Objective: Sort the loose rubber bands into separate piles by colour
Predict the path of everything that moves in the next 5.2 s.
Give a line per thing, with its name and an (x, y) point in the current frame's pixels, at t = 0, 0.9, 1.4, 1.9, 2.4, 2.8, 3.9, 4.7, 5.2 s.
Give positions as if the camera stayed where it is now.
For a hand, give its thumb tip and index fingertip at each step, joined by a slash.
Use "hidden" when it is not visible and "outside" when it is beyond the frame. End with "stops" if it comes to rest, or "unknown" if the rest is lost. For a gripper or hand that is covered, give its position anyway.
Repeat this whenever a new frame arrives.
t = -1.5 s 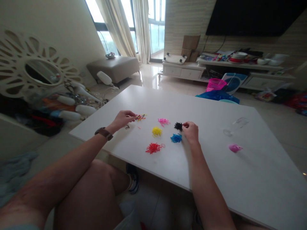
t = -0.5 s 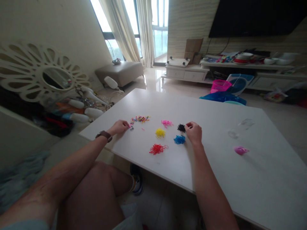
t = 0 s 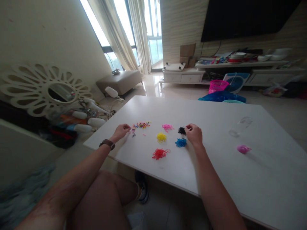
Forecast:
blue rubber band: hidden hidden hidden hidden hidden hidden (166, 135) (166, 134) (178, 137)
left hand: (132, 130)/(130, 130) (140, 130)/(139, 131) (131, 127)/(129, 126) (136, 127)/(136, 127) (137, 128)/(137, 127) (138, 128)/(137, 127) (164, 136)/(164, 136) stops
right hand: (186, 128)/(186, 129) (184, 128)/(184, 129) (185, 127)/(184, 129) (185, 128)/(184, 129) (184, 128)/(184, 129) (183, 128)/(183, 130) (167, 134)/(167, 134) (168, 134)/(167, 135) (180, 138)/(179, 139)

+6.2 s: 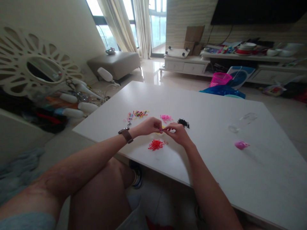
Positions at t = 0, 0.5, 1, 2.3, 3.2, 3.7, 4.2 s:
blue rubber band: (162, 130) (179, 132) hidden hidden hidden hidden hidden
right hand: (164, 131)/(164, 132) (182, 132)/(179, 132) (183, 133)/(181, 133) (181, 131)/(180, 131) stops

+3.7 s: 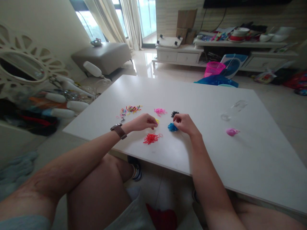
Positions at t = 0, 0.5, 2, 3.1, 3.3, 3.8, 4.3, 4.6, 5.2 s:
pink rubber band: hidden (156, 127) (156, 115) (161, 116) hidden hidden hidden hidden hidden
left hand: (158, 127)/(157, 129) (158, 127)/(156, 129) (155, 116)/(156, 116) (159, 117)/(162, 117) (155, 117)/(157, 118) (131, 115)/(131, 115) (124, 122)/(123, 121) stops

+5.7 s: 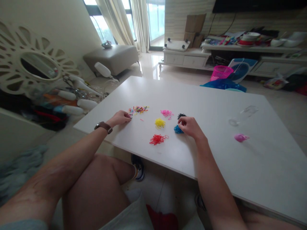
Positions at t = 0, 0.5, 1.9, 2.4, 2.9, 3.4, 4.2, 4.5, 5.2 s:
black rubber band: hidden (139, 115) (185, 119) (182, 117) hidden hidden hidden hidden hidden
black rubber band: hidden hidden hidden hidden (163, 126) (164, 126) (164, 126) (165, 126) (185, 117)
left hand: (131, 121)/(130, 120) (140, 117)/(138, 118) (161, 124)/(160, 125) (161, 125)/(160, 126) (162, 126)/(162, 127) (162, 127)/(163, 128) (162, 128)/(163, 129) (162, 127)/(163, 128) (146, 114)/(145, 114)
right hand: (180, 124)/(179, 125) (179, 124)/(177, 125) (186, 118)/(186, 120) (183, 118)/(183, 117) (165, 126)/(164, 124) (165, 126)/(164, 124) (165, 126)/(164, 127) (167, 126)/(166, 128) (186, 118)/(186, 119)

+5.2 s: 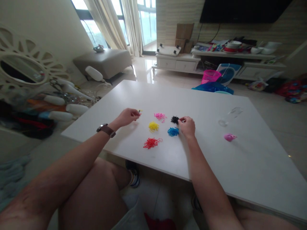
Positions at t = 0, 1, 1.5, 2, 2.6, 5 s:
blue rubber band: hidden hidden hidden (133, 114) (160, 123) (176, 128)
left hand: (140, 118)/(139, 118) (130, 118)/(131, 117) (130, 114)/(129, 114) (135, 115)/(133, 115) (160, 125)/(159, 125) (158, 127)/(158, 128)
right hand: (180, 120)/(179, 121) (181, 119)/(180, 119) (181, 119)/(180, 119) (180, 119)/(179, 119) (161, 125)/(161, 125) (177, 124)/(176, 129)

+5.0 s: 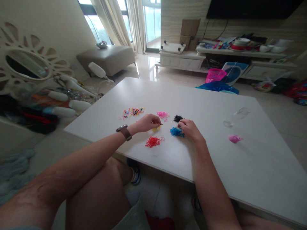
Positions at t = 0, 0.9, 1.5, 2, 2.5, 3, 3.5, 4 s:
black rubber band: (161, 125) (161, 125) (165, 127) (183, 120) hidden hidden hidden hidden
red rubber band: hidden hidden hidden (163, 126) (164, 127) (164, 123) (169, 121) (170, 121)
yellow rubber band: hidden hidden hidden hidden hidden (162, 124) (153, 122) (154, 122)
left hand: (160, 126)/(161, 126) (160, 127)/(160, 127) (163, 128)/(164, 129) (163, 127)/(163, 127) (164, 129)/(164, 125) (162, 125)/(162, 126) (152, 122)/(153, 123) (153, 123)/(155, 124)
right hand: (180, 124)/(179, 129) (179, 118)/(178, 125) (166, 127)/(166, 129) (184, 119)/(184, 121) (166, 127)/(164, 124) (166, 125)/(164, 126) (170, 121)/(169, 122) (171, 122)/(169, 123)

